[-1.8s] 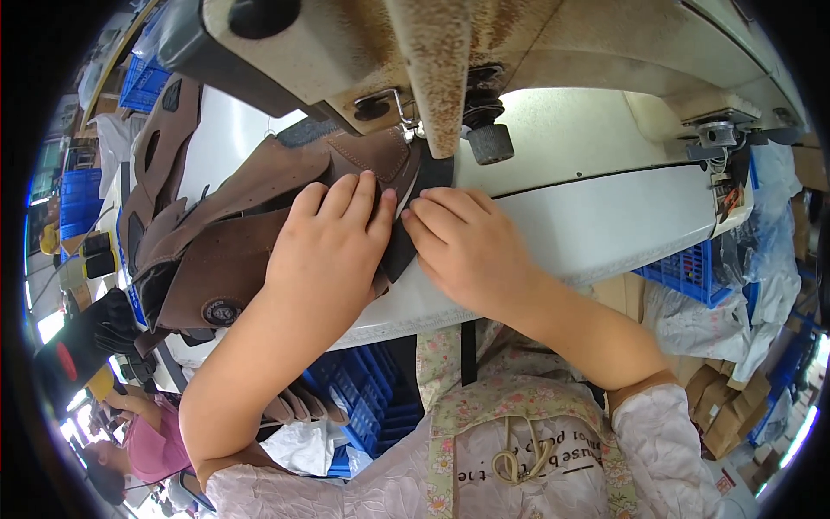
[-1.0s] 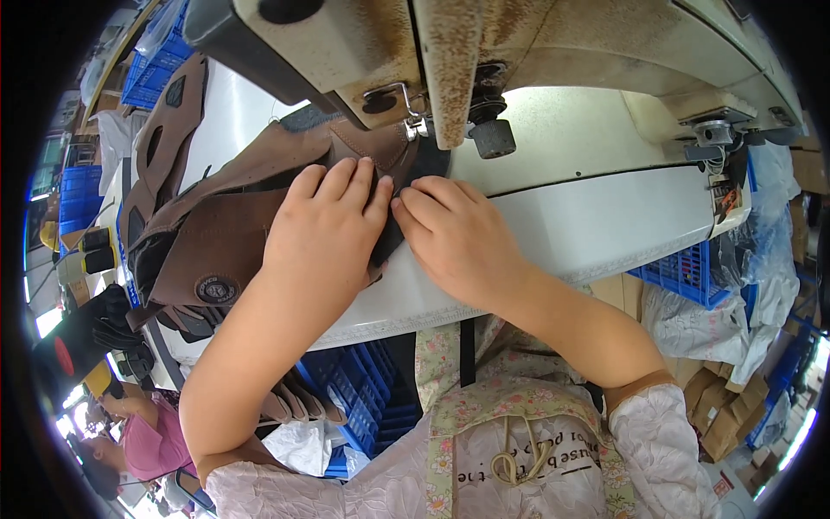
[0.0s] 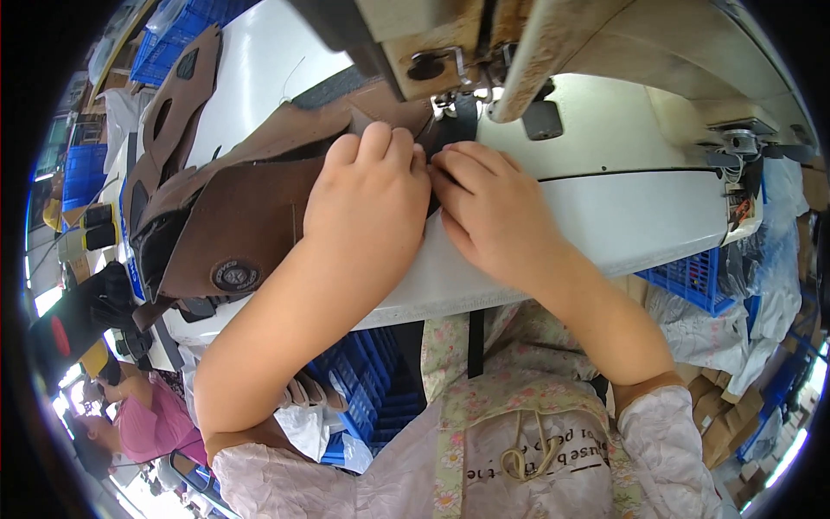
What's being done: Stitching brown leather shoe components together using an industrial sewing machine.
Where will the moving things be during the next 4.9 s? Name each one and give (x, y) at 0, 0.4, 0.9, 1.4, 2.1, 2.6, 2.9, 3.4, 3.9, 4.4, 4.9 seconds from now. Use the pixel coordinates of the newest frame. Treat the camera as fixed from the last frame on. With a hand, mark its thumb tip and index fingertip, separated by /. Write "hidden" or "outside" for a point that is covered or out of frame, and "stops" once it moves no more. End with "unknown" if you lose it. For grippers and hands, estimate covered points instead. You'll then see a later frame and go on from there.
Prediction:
brown leather shoe upper with black trim: (283, 195) (288, 191) (269, 185) (280, 182) (290, 183) (297, 184) (304, 189) (305, 187) (291, 196) (290, 189) (288, 190)
left hand: (399, 215)/(413, 157) (405, 221)/(412, 148) (360, 244)/(373, 166) (367, 209)/(365, 189) (377, 208)/(375, 200) (391, 209)/(388, 204) (395, 221)/(392, 215) (396, 226)/(394, 213) (391, 213)/(387, 186) (381, 214)/(384, 199) (389, 212)/(400, 184)
right hand: (446, 207)/(437, 175) (458, 213)/(445, 175) (440, 221)/(433, 195) (453, 226)/(440, 192) (459, 224)/(449, 186) (468, 213)/(454, 176) (476, 211)/(456, 173) (485, 208)/(458, 169) (469, 210)/(453, 174) (464, 212)/(455, 175) (470, 206)/(454, 174)

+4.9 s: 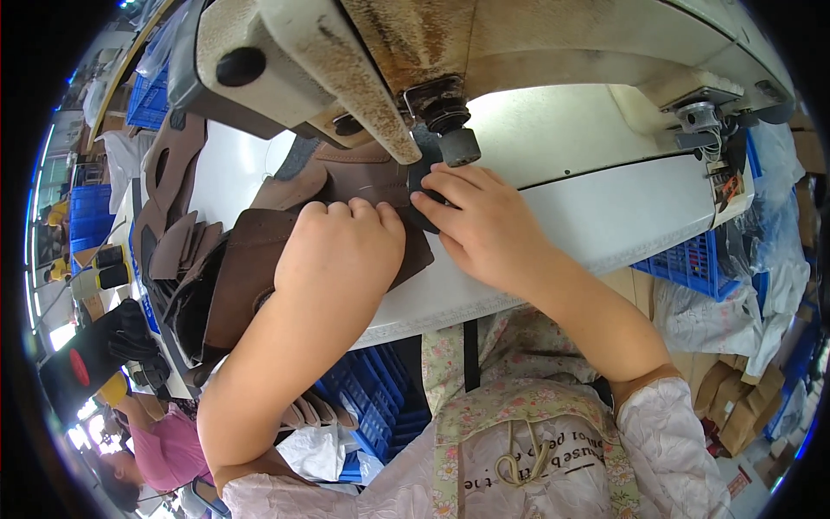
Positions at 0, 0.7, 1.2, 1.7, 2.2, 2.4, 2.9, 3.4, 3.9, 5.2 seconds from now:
brown leather shoe upper with black trim: (275, 231) (286, 223) (281, 220) (305, 229) (301, 239) (300, 237) (306, 234) (313, 230) (320, 212) (299, 192)
left hand: (366, 241)/(373, 215) (376, 232)/(377, 216) (385, 251)/(375, 189) (379, 278)/(391, 214) (389, 279)/(388, 220) (391, 277)/(388, 219) (402, 260)/(400, 218) (413, 248)/(406, 211) (420, 220)/(411, 189) (400, 208)/(397, 179)
right hand: (440, 228)/(421, 199) (448, 211)/(430, 184) (445, 212)/(425, 185) (449, 204)/(435, 191) (445, 205)/(427, 191) (445, 208)/(426, 191) (444, 211)/(429, 189) (453, 205)/(434, 184) (461, 183)/(444, 167) (471, 154)/(442, 149)

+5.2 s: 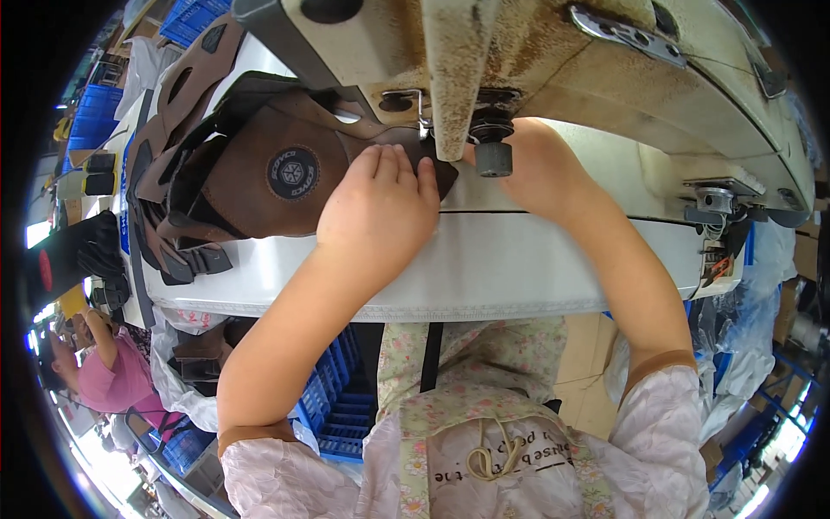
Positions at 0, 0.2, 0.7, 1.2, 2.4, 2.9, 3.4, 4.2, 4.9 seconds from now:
brown leather shoe upper with black trim: (311, 149) (306, 147) (307, 146) (303, 138) (299, 127) (305, 112) (306, 98) (306, 88) (302, 73)
left hand: (406, 194)/(412, 164) (403, 193)/(408, 164) (416, 179)/(406, 169) (409, 201)/(414, 180) (398, 201)/(414, 173) (404, 198)/(413, 172) (400, 180)/(407, 162) (394, 173)/(404, 155) (374, 164)/(399, 139)
right hand: (490, 163)/(465, 150) (486, 165)/(461, 152) (486, 165)/(467, 151) (493, 161)/(469, 145) (483, 173)/(467, 154) (495, 158)/(460, 153) (495, 169)/(475, 158) (498, 158)/(464, 154) (484, 160)/(487, 158)

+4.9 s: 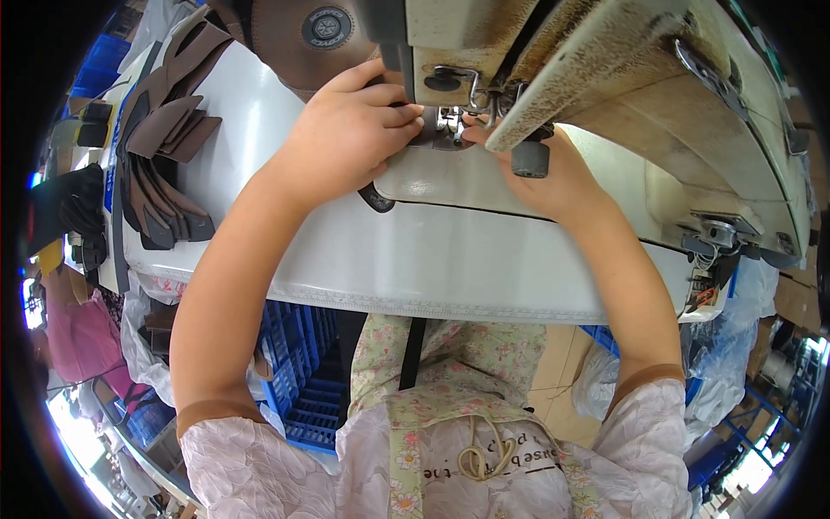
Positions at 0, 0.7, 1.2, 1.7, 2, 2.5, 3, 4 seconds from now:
brown leather shoe upper with black trim: (327, 42) (324, 36) (311, 33) (298, 35) (295, 31) (284, 32) (305, 27) outside
left hand: (384, 147)/(415, 125) (386, 148)/(415, 122) (383, 149)/(414, 121) (387, 145)/(416, 119) (389, 145)/(416, 118) (386, 145)/(414, 121) (385, 146)/(417, 120) (358, 145)/(399, 115)
right hand: (495, 161)/(498, 158) (493, 163)/(490, 157) (492, 161)/(482, 151) (493, 161)/(484, 153) (491, 159)/(483, 150) (489, 162)/(480, 149) (799, 284)/(809, 276) (702, 291)/(704, 281)

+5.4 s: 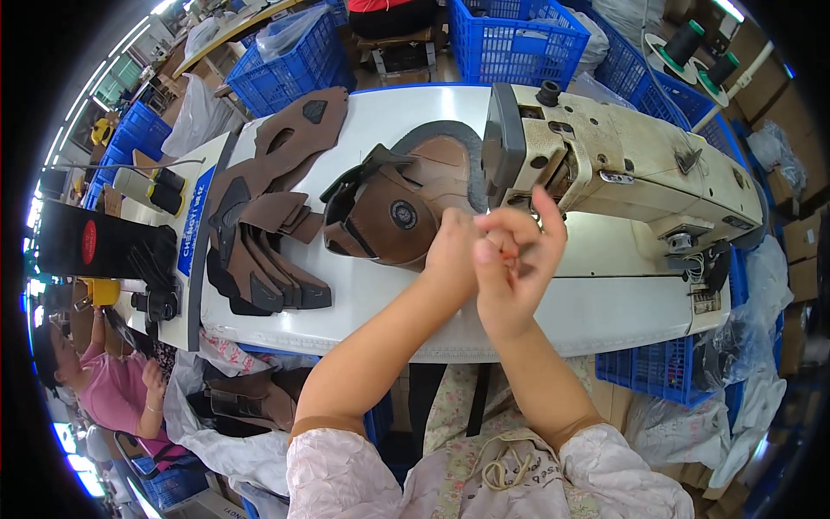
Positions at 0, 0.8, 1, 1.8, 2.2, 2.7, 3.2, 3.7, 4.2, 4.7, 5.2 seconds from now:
brown leather shoe upper with black trim: (409, 197) (342, 207) (342, 208) (343, 214) (351, 219) (354, 221) (361, 235) (304, 342) (326, 407) (339, 407) (344, 408)
orange thread snips: (506, 253) (454, 271) (442, 261) (455, 277) (481, 291) (483, 288) (454, 255) (381, 447) (391, 505) (399, 507) (401, 506)
left hand: (492, 256)/(478, 242) (389, 260)/(395, 216) (389, 263)/(397, 219) (393, 273)/(400, 226) (394, 288)/(401, 243) (396, 303)/(403, 261) (402, 327)/(404, 285) (197, 464)/(234, 357) (271, 500)/(272, 417) (272, 472)/(279, 437) (277, 460)/(296, 432)
right hand: (460, 249)/(524, 197) (454, 243)/(430, 254) (440, 232)/(419, 243) (455, 249)/(432, 257) (485, 276)/(453, 282) (463, 305)/(452, 285) (434, 261)/(437, 243) (388, 422)/(399, 422) (397, 479)/(404, 476) (404, 485)/(406, 478) (405, 484)/(405, 479)

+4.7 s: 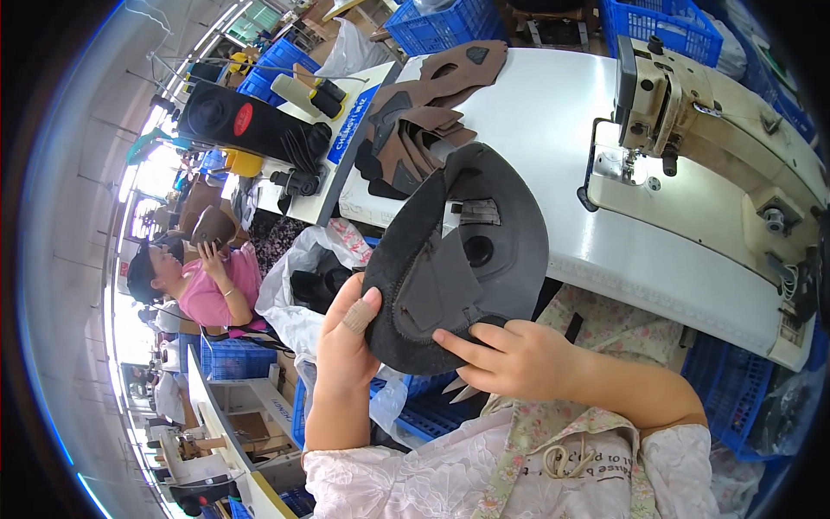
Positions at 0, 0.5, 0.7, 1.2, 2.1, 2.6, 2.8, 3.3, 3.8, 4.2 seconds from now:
brown leather shoe upper with black trim: (456, 259) (460, 263) (462, 265) (465, 264) (468, 259) (469, 259) (470, 259) stops
left hand: (368, 290)/(390, 267) (379, 281)/(407, 270) (383, 282)/(411, 269) (387, 278)/(411, 271) (385, 273)/(412, 262) (386, 272)/(413, 263) (389, 270)/(415, 259) (390, 268)/(417, 254) unknown

